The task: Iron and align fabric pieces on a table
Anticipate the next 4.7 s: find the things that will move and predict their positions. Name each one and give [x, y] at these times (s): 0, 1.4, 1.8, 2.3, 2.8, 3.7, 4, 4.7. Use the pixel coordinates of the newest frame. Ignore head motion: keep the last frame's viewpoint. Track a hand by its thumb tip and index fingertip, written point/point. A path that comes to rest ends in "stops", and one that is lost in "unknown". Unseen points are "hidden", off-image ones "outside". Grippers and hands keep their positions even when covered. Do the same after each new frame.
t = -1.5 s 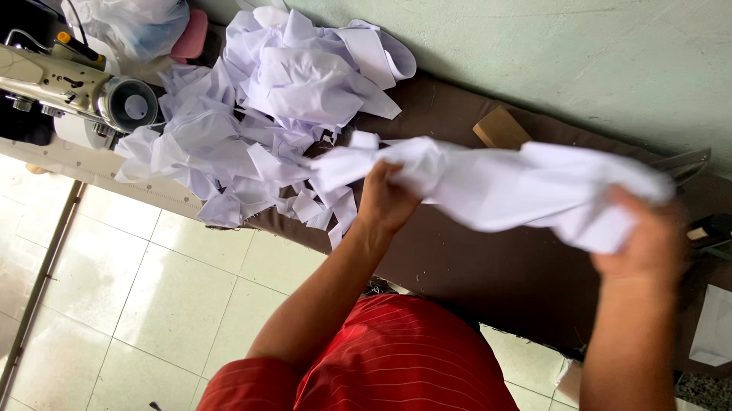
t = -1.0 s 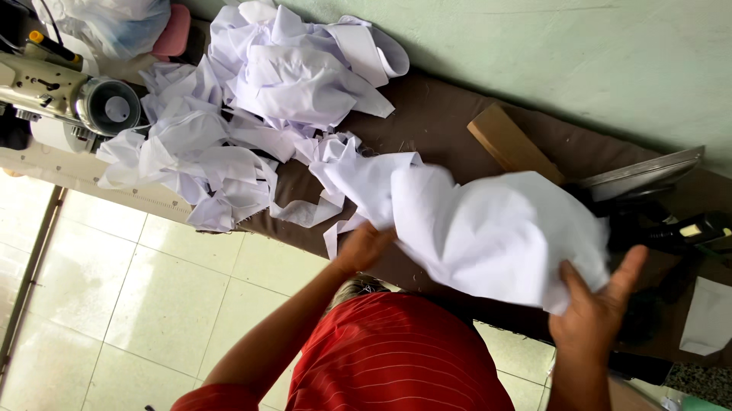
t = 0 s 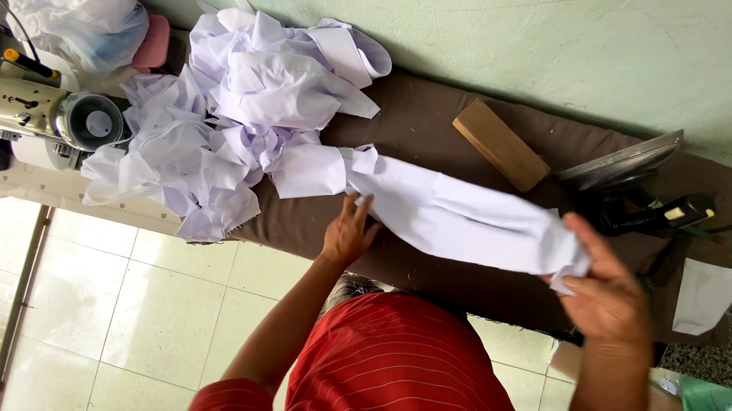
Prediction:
long white fabric piece: [463, 219] [429, 182] [431, 183] [425, 218] [446, 216] [423, 28] [540, 141] [440, 211]
left hand: [380, 226]/[371, 196] [447, 228]/[452, 223] [438, 223]/[427, 208] [264, 202]/[266, 197] [423, 212]/[424, 203] outside [258, 55]/[265, 47] [247, 206]/[238, 189]
right hand: [570, 283]/[569, 219] [455, 251]/[453, 258] [541, 178]/[534, 180] [475, 274]/[470, 275] [457, 312]/[463, 315] unknown

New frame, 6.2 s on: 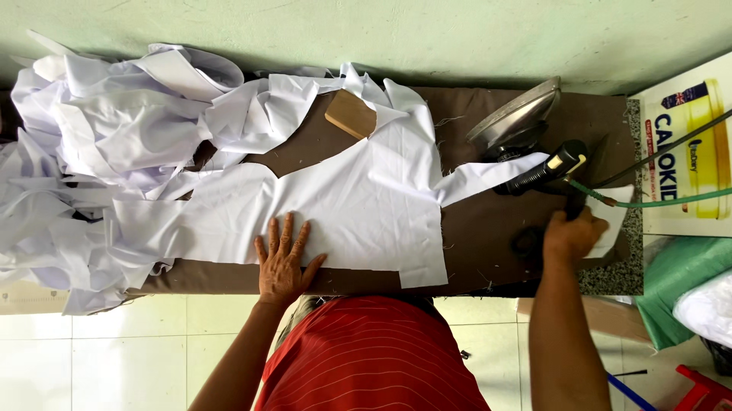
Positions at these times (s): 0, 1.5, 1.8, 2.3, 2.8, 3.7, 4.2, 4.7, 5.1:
long white fabric piece: [355, 205] [327, 219] [388, 218] [393, 223] [391, 231] [320, 166] [358, 232] [349, 243] [353, 216]
dark-handled scissors: [543, 237] [558, 259] stops
left hand: [326, 259]/[309, 222] [234, 268]/[228, 264] [234, 244]/[195, 246] [282, 217]/[242, 223] [212, 280]/[204, 279] [114, 227]/[131, 233] [161, 300]/[162, 296] [242, 277]/[243, 263] [230, 220]/[196, 192]
right hand: [561, 213]/[582, 211] [394, 246]/[424, 234] [507, 236]/[516, 237] [473, 245]/[493, 243] [484, 256]/[496, 251] [463, 177]/[462, 154] [453, 232]/[461, 230] [385, 234]/[384, 218] [365, 225]/[380, 186]

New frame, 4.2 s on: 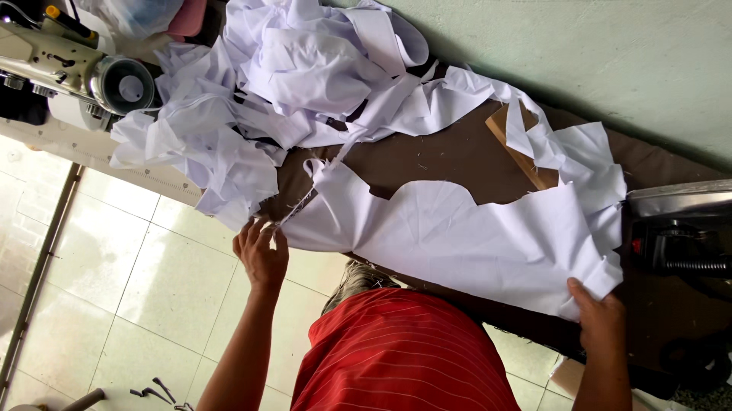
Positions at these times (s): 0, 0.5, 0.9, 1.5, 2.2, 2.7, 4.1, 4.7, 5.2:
long white fabric piece: [475, 242] [466, 250] [479, 226] [477, 235] [485, 239] [471, 233] stops
left hand: [276, 230]/[278, 227] [351, 239]/[358, 227] [360, 184]/[342, 147] [338, 248]/[341, 239] [373, 216]/[381, 207] [352, 218]/[345, 208] [364, 219]/[374, 203] [366, 207]/[370, 201] [398, 222]/[388, 183]
right hand: [572, 281]/[577, 283] [509, 256]/[516, 241] [491, 240]/[524, 208] [465, 249]/[487, 223] [437, 242]/[438, 230] [509, 232]/[527, 217] [395, 216]/[393, 204] [513, 253]/[515, 244] [527, 272]/[541, 261]

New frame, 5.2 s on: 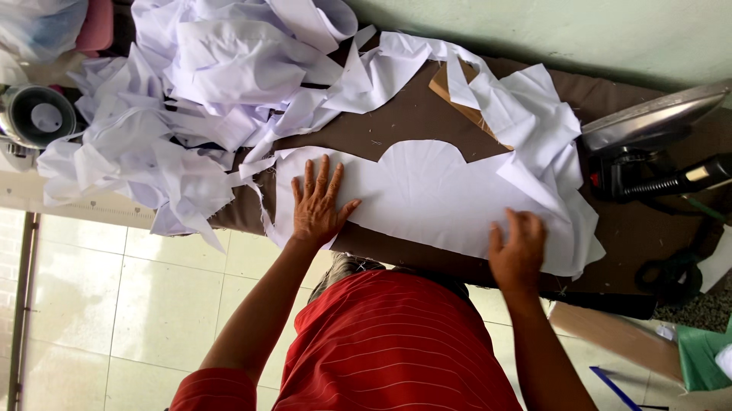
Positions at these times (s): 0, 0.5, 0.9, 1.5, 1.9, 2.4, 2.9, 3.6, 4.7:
black and steel steam iron: [652, 146] [655, 142] [627, 120] [391, 208] [308, 157] [277, 200] [334, 175] [469, 202] [326, 147]
left hand: [360, 202]/[342, 164] [373, 219]/[356, 176] [412, 256]/[402, 229] [326, 252]/[323, 245] [294, 237]/[289, 221] [266, 238]/[260, 228] [329, 229]/[303, 195] [328, 231]/[305, 199] [299, 265]/[296, 258]
right hand: [495, 225]/[506, 211] [629, 186]/[667, 184] [619, 121]/[624, 115] [347, 207]/[385, 204] [260, 146]/[305, 137] [224, 221]/[274, 210] [287, 171]/[330, 160] [453, 166]/[475, 194] [269, 132]/[313, 126]

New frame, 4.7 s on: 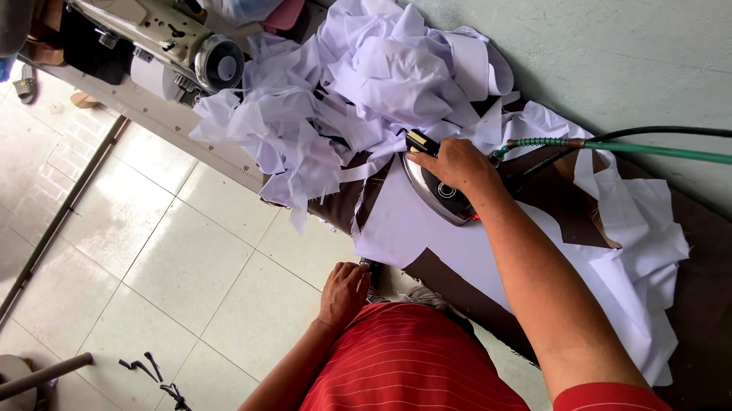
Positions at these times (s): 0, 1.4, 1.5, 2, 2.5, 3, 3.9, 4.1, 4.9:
black and steel steam iron: [452, 185] [465, 222] [488, 230] [562, 266] [465, 247] [444, 186] [456, 232] [496, 250] [623, 327]
left hand: [371, 276]/[369, 269] [340, 297]/[334, 291] [338, 298]/[333, 292] [359, 286]/[354, 279] [352, 292]/[347, 285] [332, 304]/[326, 299] [344, 298]/[339, 292] [351, 296]/[347, 289] [370, 286]/[367, 278]
right hand: [410, 154]/[442, 161] [428, 192]/[459, 199] [457, 190]/[487, 196] [542, 219]/[567, 250] [427, 225]/[453, 232] [407, 150]/[440, 164] [432, 194]/[456, 208] [480, 208]/[505, 226] [641, 282]/[637, 317]

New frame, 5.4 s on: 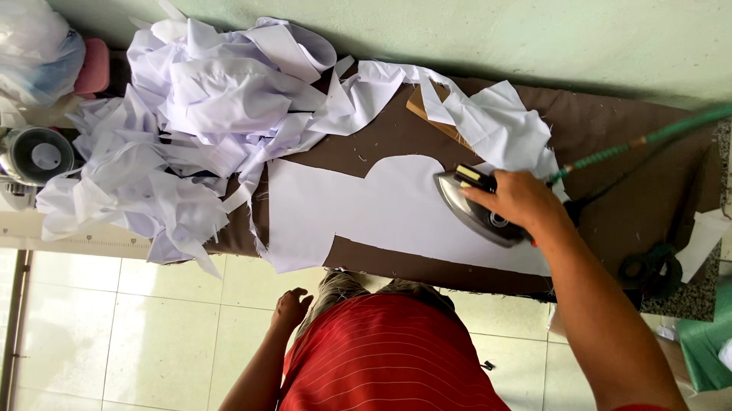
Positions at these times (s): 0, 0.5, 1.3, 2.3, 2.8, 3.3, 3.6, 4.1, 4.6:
long white fabric piece: [417, 211] [417, 211] [417, 211] [417, 211] [417, 211] [417, 211] [417, 211] [417, 211] [398, 211]
black and steel steam iron: [494, 208] [452, 190] [325, 172] [361, 219] [427, 242] [510, 224] stops
left hand: [313, 298]/[308, 292] [308, 313]/[303, 309] [292, 318]/[288, 315] [297, 312]/[293, 308] [315, 297]/[312, 291] [338, 271]/[339, 265] [356, 255]/[359, 252] [378, 234]/[375, 236] [380, 226]/[376, 228]
right hand: [463, 191]/[499, 195] [414, 196]/[448, 181] [268, 171]/[306, 159] [308, 250]/[343, 227] [388, 235]/[414, 234] [485, 188]/[514, 222] [430, 235]/[439, 228] [396, 265]/[397, 260] [387, 242]/[394, 243]

